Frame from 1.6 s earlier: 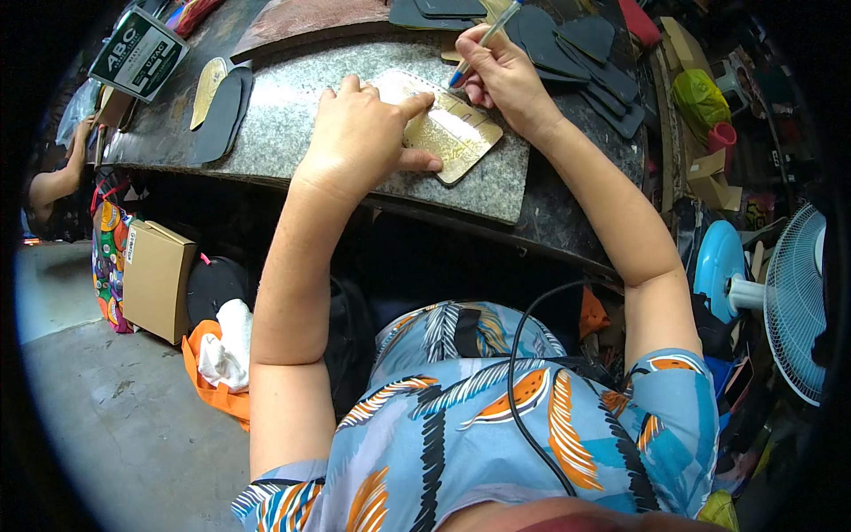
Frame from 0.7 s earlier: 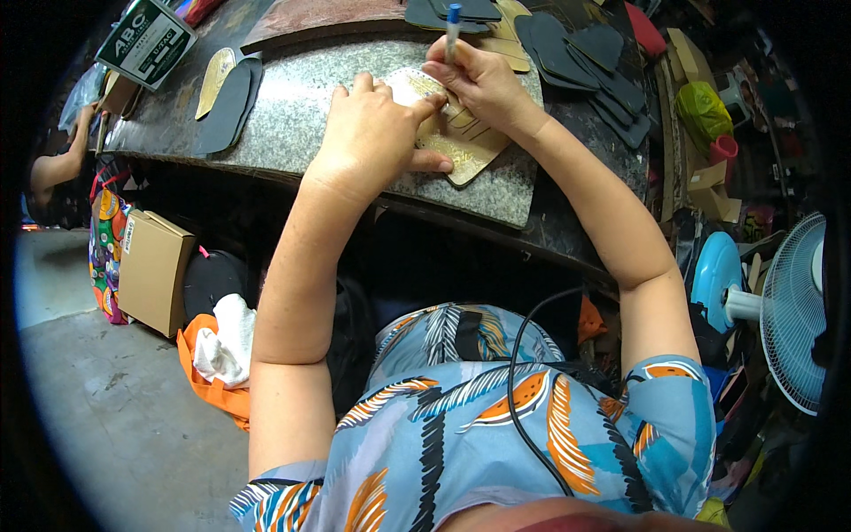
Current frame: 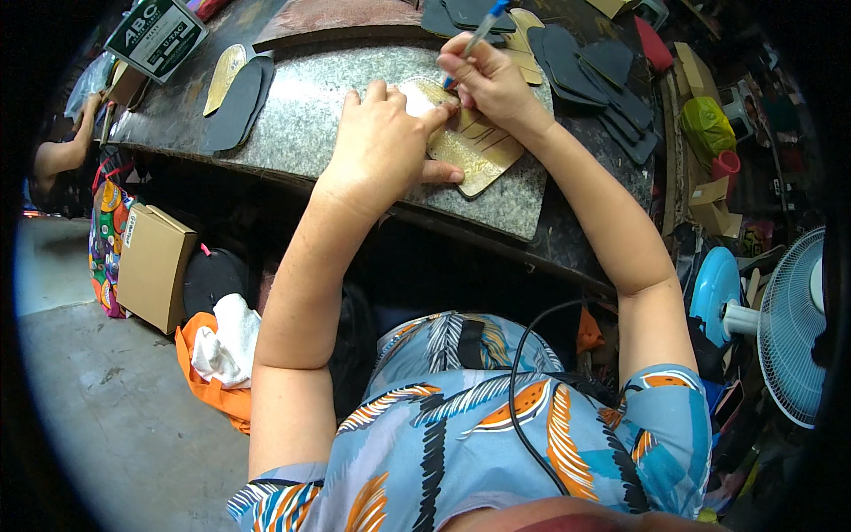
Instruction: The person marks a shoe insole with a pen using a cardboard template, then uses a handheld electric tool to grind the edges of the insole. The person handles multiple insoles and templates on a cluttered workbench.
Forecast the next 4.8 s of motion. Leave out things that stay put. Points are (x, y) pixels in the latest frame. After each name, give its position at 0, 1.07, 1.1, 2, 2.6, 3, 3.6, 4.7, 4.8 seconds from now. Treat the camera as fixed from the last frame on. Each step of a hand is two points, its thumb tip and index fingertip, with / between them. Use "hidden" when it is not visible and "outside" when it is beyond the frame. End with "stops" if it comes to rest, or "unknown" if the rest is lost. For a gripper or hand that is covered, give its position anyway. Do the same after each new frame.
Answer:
blue-capped ballpoint pen: (475, 41) (439, 39) (429, 45) (420, 37) (439, 23) (413, 37) (422, 30) (412, 53) (432, 41)
tan perforated cardboard template: (465, 140) (462, 142) (462, 143) (462, 142) (458, 144) (447, 144) (459, 151) (452, 145) (452, 138)
left hand: (452, 170)/(447, 106) (453, 172)/(426, 102) (453, 172)/(426, 102) (451, 173)/(421, 104) (444, 173)/(413, 105) (433, 175)/(401, 102) (443, 172)/(414, 107) (455, 171)/(388, 86) (456, 174)/(382, 80)
right hand: (444, 53)/(440, 56) (409, 63)/(413, 55) (414, 56)/(417, 51) (401, 57)/(400, 55) (392, 56)/(390, 60) (382, 61)/(390, 63) (393, 56)/(394, 56) (394, 68)/(392, 66) (402, 59)/(399, 61)

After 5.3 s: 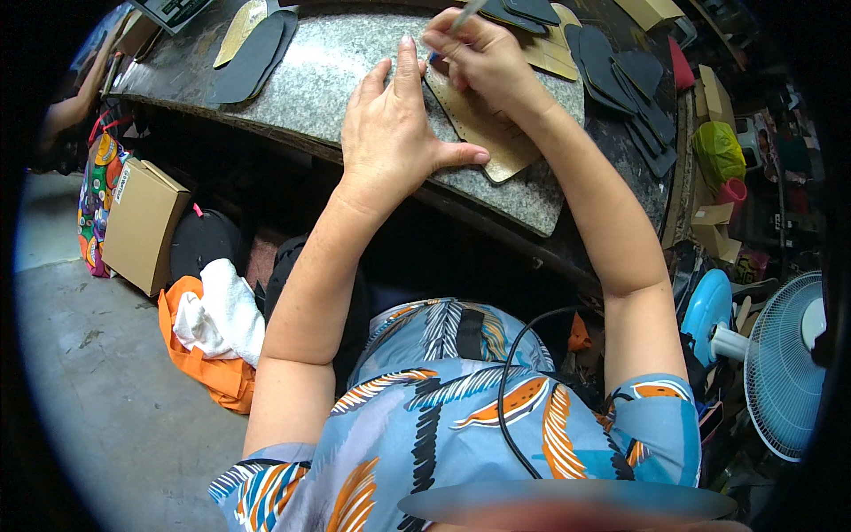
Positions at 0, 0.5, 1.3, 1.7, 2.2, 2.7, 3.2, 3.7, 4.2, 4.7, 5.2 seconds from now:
blue-capped ballpoint pen: (460, 21) (450, 30) (479, 36) (456, 55) (470, 46) (487, 42) (491, 51) (468, 67) (470, 69) (481, 58) (483, 101)
tan perforated cardboard template: (479, 121) (478, 128) (478, 125) (476, 136) (480, 132) (481, 123) (481, 131) (489, 157) (480, 143) (480, 134) (470, 130)
left hand: (483, 161)/(405, 41) (475, 154)/(404, 42) (484, 158)/(411, 34) (484, 157)/(406, 37) (486, 159)/(408, 37) (479, 158)/(412, 39) (481, 158)/(412, 42) (474, 153)/(414, 48) (471, 150)/(408, 59) (470, 147)/(414, 58) (473, 154)/(437, 65)
right hand: (433, 39)/(427, 38) (429, 48)/(425, 46) (436, 58)/(428, 55) (430, 63)/(427, 57) (431, 67)/(427, 59) (444, 63)/(435, 55) (441, 73)/(439, 67) (431, 85)/(426, 74) (440, 83)/(434, 79) (441, 92)/(435, 80) (451, 107)/(443, 93)

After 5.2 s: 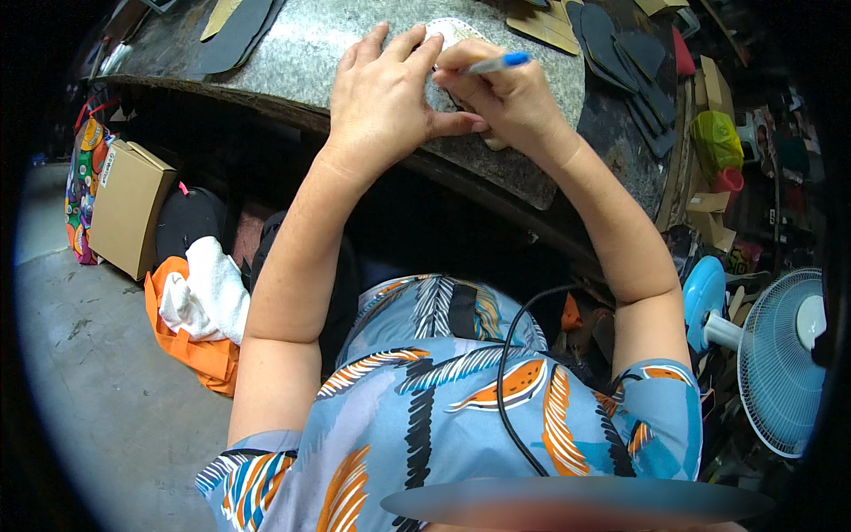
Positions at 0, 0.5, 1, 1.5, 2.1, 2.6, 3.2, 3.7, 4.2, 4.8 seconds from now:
blue-capped ballpoint pen: (481, 68) (504, 37) (505, 33) (489, 54) (486, 68) (491, 60) (490, 54) (539, 28) (536, 48) (580, 43)
tan perforated cardboard template: (465, 98) (477, 96) (479, 98) (460, 48) (462, 42) (462, 45) (459, 44) (481, 88) stops
right hand: (448, 73)/(439, 59) (455, 56)/(451, 51) (455, 60)/(445, 54) (445, 79)/(443, 62) (451, 81)/(446, 64) (453, 84)/(443, 72) (449, 88)/(442, 72) (507, 37)/(492, 42) (510, 52)/(507, 51) (537, 42)/(532, 34)

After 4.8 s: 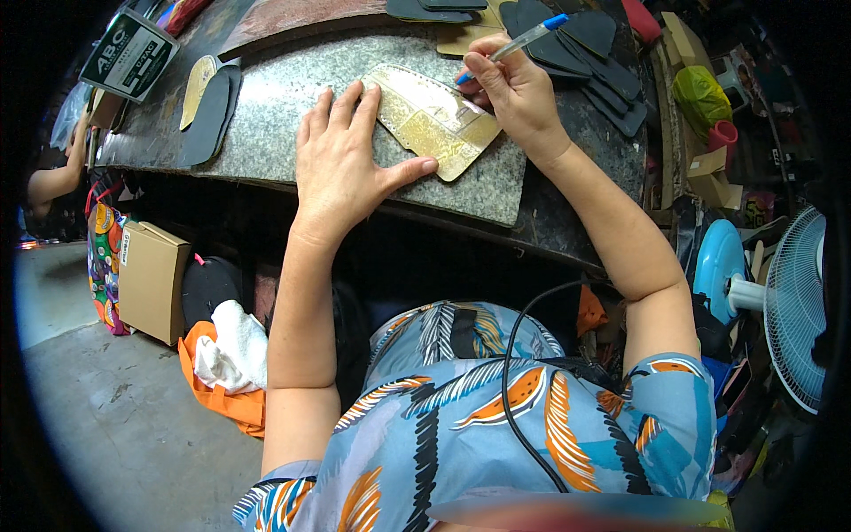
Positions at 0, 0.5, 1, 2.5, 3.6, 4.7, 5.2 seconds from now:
blue-capped ballpoint pen: (511, 48) (494, 46) (448, 84) (550, 27) (538, 35) (530, 36) (526, 33)
tan perforated cardboard template: (436, 122) (436, 121) (430, 124) (483, 50) (481, 57) (477, 62) (475, 61)
dark grey insole piece: hidden hidden hidden (435, 107) (412, 147) (417, 148) (443, 143)
left hand: (424, 163)/(369, 85) (429, 162)/(370, 86) (429, 161)/(372, 86) (432, 161)/(371, 79) (409, 212)/(419, 222) (416, 210)/(424, 220) (458, 157)/(440, 119)
right hand: (467, 62)/(464, 54) (453, 69)/(453, 65) (431, 92)/(433, 80) (520, 40)/(518, 39) (515, 49)/(506, 39) stops

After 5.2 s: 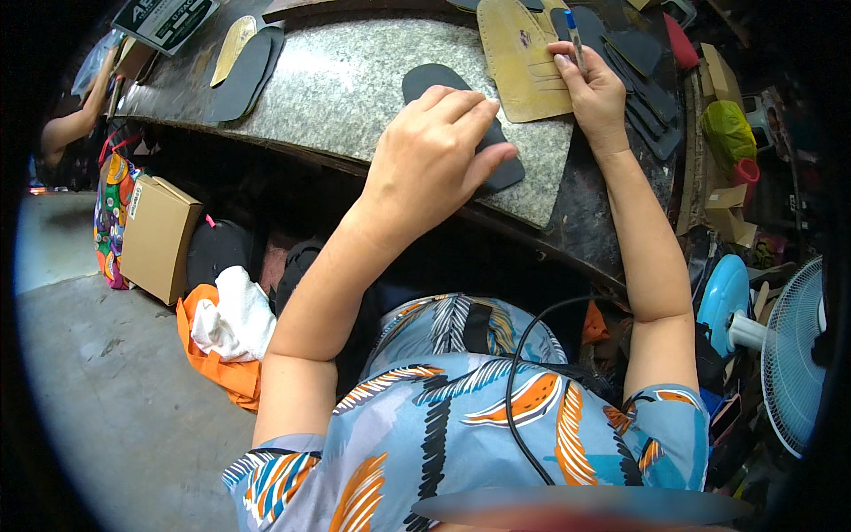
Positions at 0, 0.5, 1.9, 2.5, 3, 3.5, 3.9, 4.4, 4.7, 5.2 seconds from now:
blue-capped ballpoint pen: (577, 43) (577, 40) (491, 100) (494, 108) (486, 102) (491, 110) (485, 107) (481, 102) (497, 87) (497, 91)
tan perforated cardboard template: (523, 61) (533, 56) (467, 128) (468, 129) (466, 130) (469, 131) (467, 130) (467, 131) (473, 133) (473, 133)
dark grey insole piece: (487, 136) (469, 129) (448, 162) hidden hidden hidden hidden hidden hidden hidden
left hand: (500, 152)/(488, 111) (430, 155)/(413, 105) (423, 145)/(392, 71) (433, 146)/(410, 97) (412, 122)/(412, 93) (416, 130)/(414, 100) (414, 128)/(412, 98) (445, 142)/(422, 93) (443, 150)/(449, 98) (452, 163)/(444, 100)
right hand: (558, 56)/(550, 45) (565, 56)/(561, 36) (502, 110)/(486, 94) (502, 121)/(496, 106) (493, 119)/(489, 103) (500, 126)/(497, 111) (495, 121)/(487, 101) (493, 119)/(488, 101) (510, 101)/(513, 95) (508, 108)/(514, 101)

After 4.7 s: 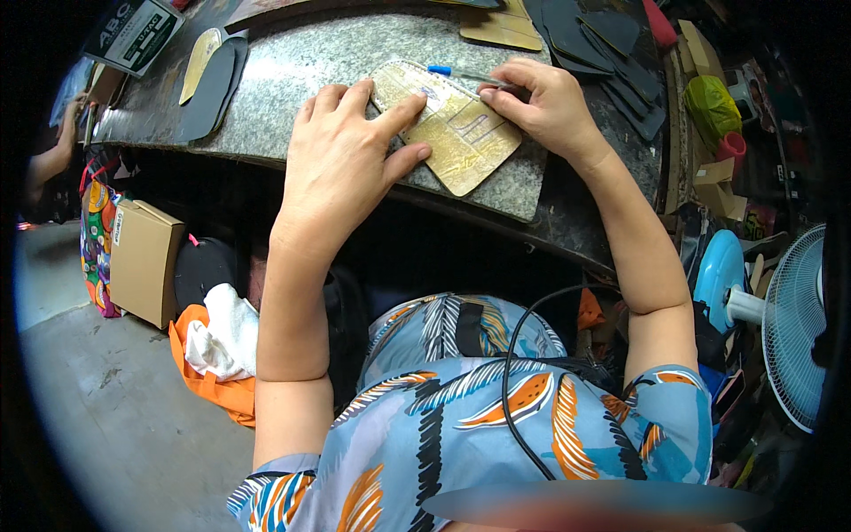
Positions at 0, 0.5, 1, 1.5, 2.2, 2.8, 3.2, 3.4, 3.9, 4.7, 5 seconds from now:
blue-capped ballpoint pen: (471, 77) (471, 82) (534, 36) (497, 52) (479, 47) (505, 40) (481, 42) (467, 45) (460, 30) (442, 24) (443, 25)
left hand: (418, 148)/(420, 93) (428, 161)/(415, 96) (429, 151)/(442, 84) (432, 154)/(445, 87) (431, 153)/(442, 88) (429, 155)/(439, 87) (429, 152)/(440, 87) (428, 152)/(437, 88) (432, 153)/(429, 88) (438, 157)/(419, 87) (439, 159)/(420, 89)
right hand: (484, 91)/(487, 84) (483, 99)/(489, 90) (517, 27)/(509, 39) (469, 60)/(470, 63) (464, 71)/(466, 69) (474, 51)/(469, 49) (455, 63)/(453, 59) (440, 75)/(437, 68) (433, 54)/(429, 49) (423, 43)/(419, 39) (414, 51)/(411, 47)

